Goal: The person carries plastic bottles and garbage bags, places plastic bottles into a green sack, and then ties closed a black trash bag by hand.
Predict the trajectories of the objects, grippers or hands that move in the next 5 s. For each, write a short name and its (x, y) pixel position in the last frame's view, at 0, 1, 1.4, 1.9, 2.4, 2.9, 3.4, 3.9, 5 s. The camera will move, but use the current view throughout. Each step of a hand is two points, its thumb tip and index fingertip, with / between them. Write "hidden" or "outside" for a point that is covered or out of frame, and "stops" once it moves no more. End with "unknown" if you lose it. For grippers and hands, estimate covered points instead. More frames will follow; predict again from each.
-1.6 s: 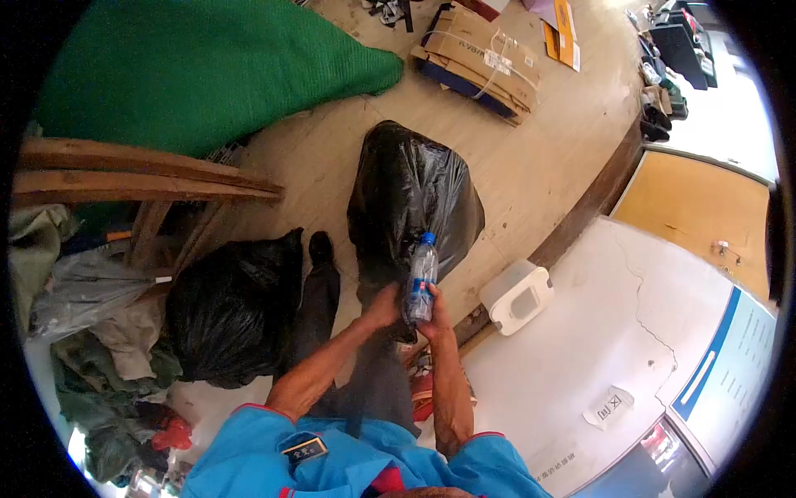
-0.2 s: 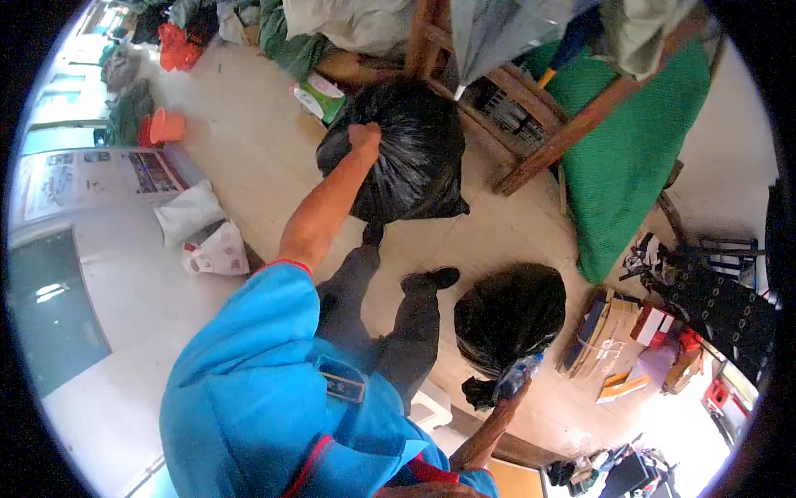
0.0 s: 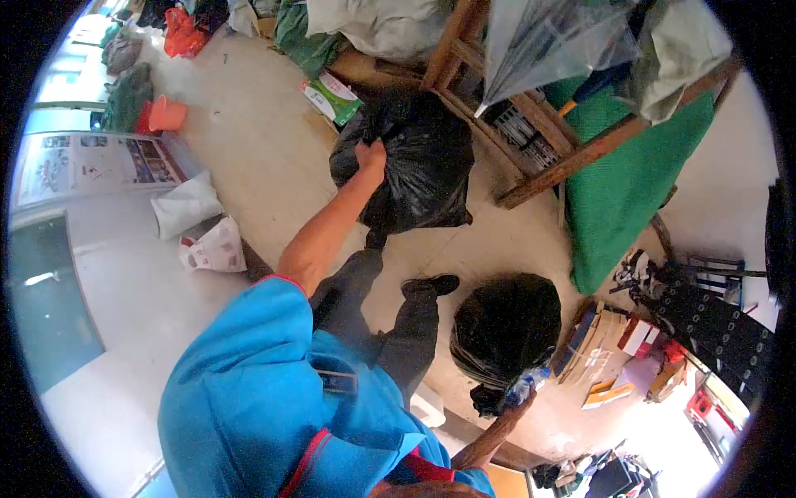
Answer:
clear plastic bottle with blue cap and label: (525, 386) (565, 232) outside hidden hidden hidden hidden hidden hidden
black garbage bag with loose top: (505, 329) (482, 204) (418, 92) (299, 14) outside outside (156, 1) (137, 3) (136, 12)
knotted black garbage bag: (404, 159) (128, 218) (86, 188) (70, 140) (77, 105) (83, 67) (77, 82) (77, 79) (89, 59)
left hand: (379, 139)/(362, 138) (103, 200)/(103, 189) (75, 185)/(75, 178) (54, 159)/(53, 157) (56, 132)/(55, 131) (62, 88)/(62, 88) (56, 102)/(55, 103) (59, 90)/(58, 92) (72, 66)/(71, 68)
right hand: (534, 387)/(530, 378) (520, 279)/(575, 233) outside unknown

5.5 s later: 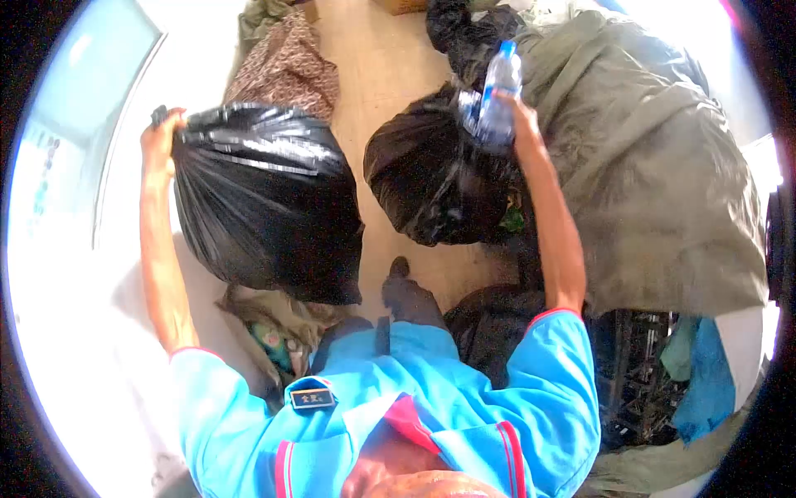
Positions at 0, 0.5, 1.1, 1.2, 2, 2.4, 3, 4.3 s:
clear plastic bottle with blue cap and label: (500, 96) (496, 118) (509, 120) (510, 126) (518, 191) (452, 356) (269, 406) (269, 457)
black garbage bag with loose top: (442, 168) (442, 166) (448, 178) (448, 179) (447, 206) stops
knotted black garbage bag: (270, 199) (356, 160) (365, 157) (366, 158) (359, 160) (354, 132) stops
green woven sack of bottles: (282, 317) (282, 317) (282, 317) (282, 317) (282, 317) (282, 317) (282, 317) (262, 480)
left hand: (179, 115)/(181, 108) (330, 114)/(332, 115) (358, 119)/(357, 118) (356, 122)/(356, 120) (348, 117)/(344, 110) (366, 128)/(366, 126) (500, 287)/(495, 297) (314, 494)/(315, 497)
right hand: (499, 94)/(496, 96) (492, 123)/(485, 138) (510, 126)/(499, 133) (513, 132)/(502, 138) (501, 189)/(493, 202) (445, 340)/(438, 338) (268, 404)/(272, 391) (279, 452)/(270, 434)

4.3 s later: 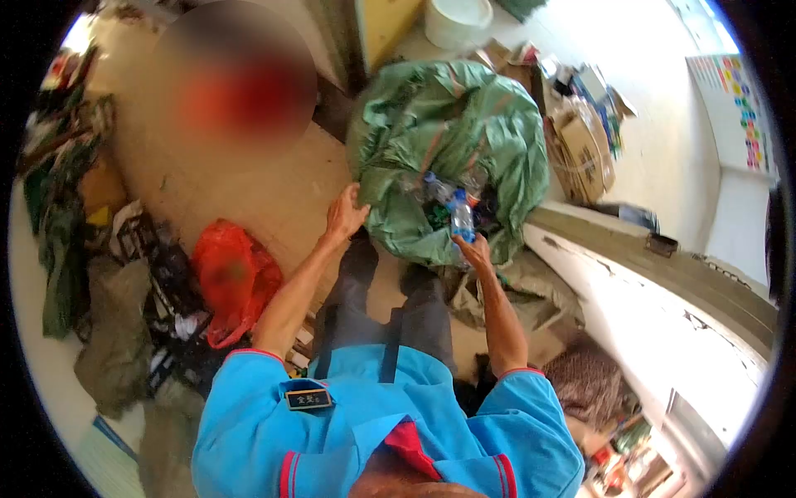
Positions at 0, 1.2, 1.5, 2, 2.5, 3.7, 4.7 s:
clear plastic bottle with blue cap and label: (461, 219) (462, 192) (462, 192) (462, 192) (462, 192) hidden hidden
green woven sack of bottles: (448, 159) (416, 156) (436, 170) (438, 160) (437, 162) (447, 152) (425, 155)
left hand: (367, 207)/(356, 185) (371, 34)/(372, 34) (376, 157)/(359, 141) (377, 144)/(385, 144) (369, 84)/(378, 74) (366, 44)/(380, 51) (332, 89)/(325, 95)
right hand: (453, 236)/(470, 234) (484, 145)/(495, 151) (506, 221)/(513, 229) (501, 226)/(502, 228) (577, 205)/(568, 202) (581, 220)/(571, 222) (459, 177)/(464, 188)

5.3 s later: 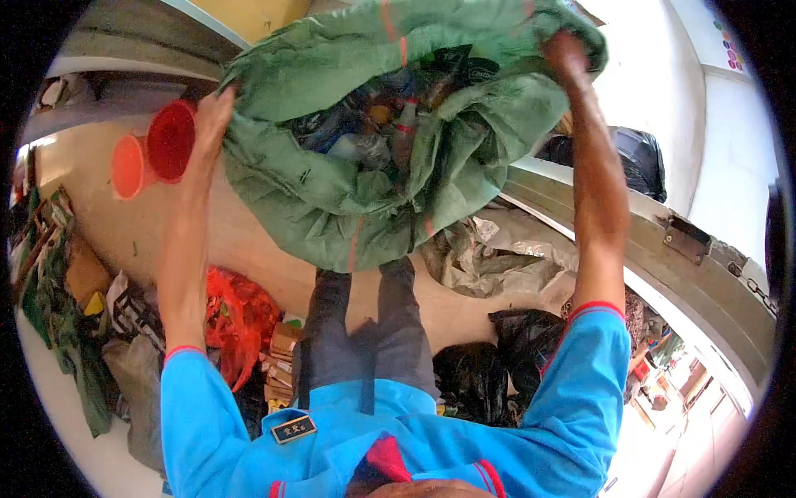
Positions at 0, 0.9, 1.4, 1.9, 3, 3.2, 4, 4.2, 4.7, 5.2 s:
black garbage bag with loose top: (470, 380) (470, 380) (470, 380) (470, 380) (470, 380) (470, 380) (489, 412) (485, 411) (485, 415) (468, 417)
green woven sack of bottles: (386, 124) (384, 150) (447, 171) (439, 408) stops
left hand: (236, 82)/(226, 98) (282, 214)/(276, 201) (293, 201)/(293, 190) (359, 324)/(362, 316) (515, 384)/(513, 378) (535, 401)/(534, 395) (491, 425)/(503, 416) (509, 421)/(510, 413) (545, 427)/(541, 424) (520, 439)/(516, 434)
right hand: (538, 40)/(556, 44) (472, 202)/(477, 209) (504, 280)/(482, 276) (364, 416)/(357, 413) (460, 438)/(454, 433) (478, 436)/(468, 434) (483, 450)/(483, 444) (475, 452)/(474, 447) (474, 480)/(472, 478) (449, 481)/(448, 480)

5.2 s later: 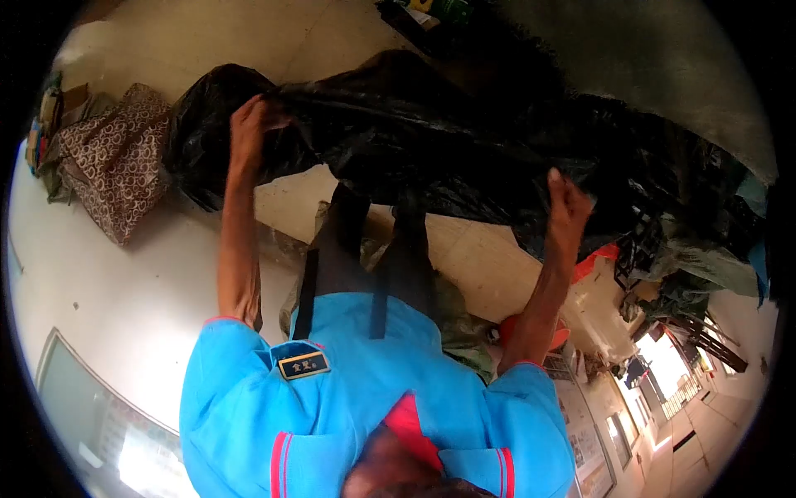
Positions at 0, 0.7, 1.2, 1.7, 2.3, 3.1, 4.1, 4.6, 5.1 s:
black garbage bag with loose top: (404, 134) (424, 153) (387, 152) (373, 172) (374, 175) (363, 146) (376, 151) (360, 148) (350, 145)
white plastic food container: hidden hidden hidden (390, 160) (398, 165) (404, 106) (446, 108) (443, 111) (440, 114)
left hand: (264, 100)/(277, 101) (387, 190)/(397, 177) (319, 237)/(312, 241) (335, 274)/(331, 271) (417, 182)/(420, 174) (333, 102)/(328, 97) (323, 136)/(323, 122) (307, 130)/(313, 112) (295, 150)/(304, 132)
right hand: (556, 174)/(553, 195) (554, 167)/(544, 169) (527, 160)/(522, 160) (403, 223)/(405, 218) (399, 150)/(406, 139) (398, 122)/(408, 103) (451, 114)/(466, 111) (444, 130)/(458, 120) (417, 109)/(428, 95)

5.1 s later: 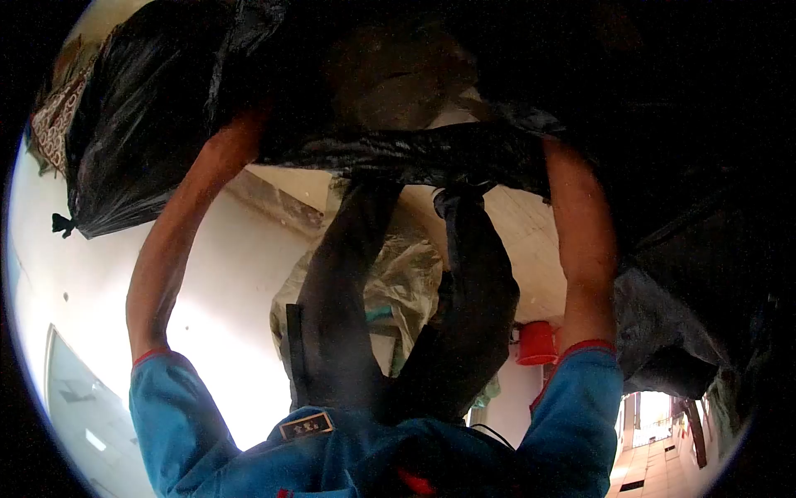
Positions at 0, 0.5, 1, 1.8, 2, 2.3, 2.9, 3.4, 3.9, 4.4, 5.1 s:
black garbage bag with loose top: (386, 93) (393, 118) (394, 118) (430, 111) (410, 83) (430, 88) (435, 97) (459, 133) (442, 114) stops
knotted black garbage bag: (143, 115) (143, 115) (143, 115) (143, 115) (143, 115) (143, 115) (143, 115) (143, 115) (162, 129) (135, 143) (131, 139)
white plastic food container: (547, 91) (541, 97) (527, 101) hidden hidden hidden hidden hidden hidden hidden hidden
left hand: (266, 126)/(281, 92) (248, 185)/(264, 153) (282, 197)/(312, 153) (273, 151)/(267, 106) (285, 129)/(255, 83) (293, 129)/(246, 79) (303, 71)/(282, 59) (134, 186)/(129, 166) (90, 214)/(85, 210) (87, 239)/(86, 223) (87, 229)/(82, 218)
right hand: (506, 68)/(528, 47) (517, 64)/(533, 40) (504, 107)/(514, 77) (551, 277)/(561, 268) (583, 303)/(599, 294) (648, 354)/(659, 348) (507, 226)/(556, 219) (582, 236)/(594, 236) (634, 236)/(648, 225) (187, 241)/(208, 216) (93, 196)/(98, 186)

